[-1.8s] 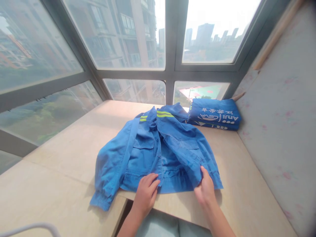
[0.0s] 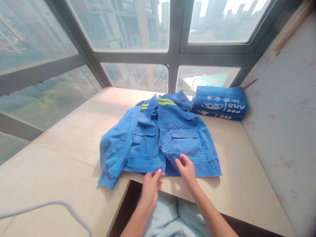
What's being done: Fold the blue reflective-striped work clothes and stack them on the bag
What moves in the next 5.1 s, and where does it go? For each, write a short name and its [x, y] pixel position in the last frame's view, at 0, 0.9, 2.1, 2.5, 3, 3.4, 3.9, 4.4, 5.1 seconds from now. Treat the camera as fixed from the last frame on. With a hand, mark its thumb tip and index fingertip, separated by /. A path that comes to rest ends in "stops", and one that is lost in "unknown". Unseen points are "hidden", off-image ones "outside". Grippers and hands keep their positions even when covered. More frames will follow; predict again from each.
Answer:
left hand: [162, 168]/[160, 170] [163, 168]/[163, 171] [161, 169]/[163, 174] [163, 165]/[164, 162] [168, 163]/[168, 157] [164, 154]/[166, 155] [162, 147]/[164, 149] [162, 149]/[166, 146] [161, 145]/[162, 146]
right hand: [175, 159]/[174, 160] [172, 162]/[172, 166] [177, 164]/[180, 161] [170, 169]/[167, 172] [164, 145]/[163, 143] [169, 145]/[168, 145] [172, 147]/[167, 146] [167, 147]/[166, 147] [167, 147]/[166, 148]

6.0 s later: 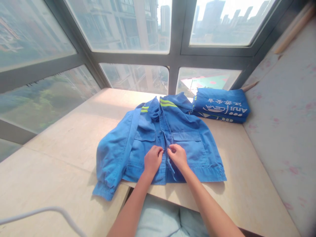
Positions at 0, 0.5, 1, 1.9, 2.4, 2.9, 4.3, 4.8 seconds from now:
left hand: [162, 151]/[163, 152] [163, 150]/[165, 150] [162, 149]/[163, 149] [162, 147]/[162, 149] [162, 148]/[162, 149] [162, 150]/[163, 149] [161, 136]/[163, 137] [163, 139]/[165, 138]
right hand: [169, 149]/[167, 150] [168, 151]/[166, 152] [167, 148]/[164, 149] [165, 150]/[164, 151] [165, 148]/[164, 150] [165, 147]/[165, 150] [168, 139]/[166, 138] [169, 136]/[167, 136]

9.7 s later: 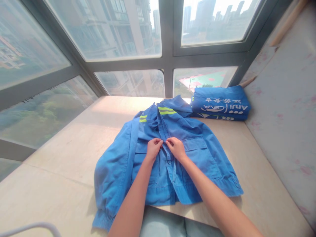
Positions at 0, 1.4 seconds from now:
blue work jacket with reflective stripes: [164, 153] [160, 160]
left hand: [164, 141]/[163, 142] [147, 154]/[143, 145]
right hand: [167, 142]/[165, 143] [169, 156]/[166, 150]

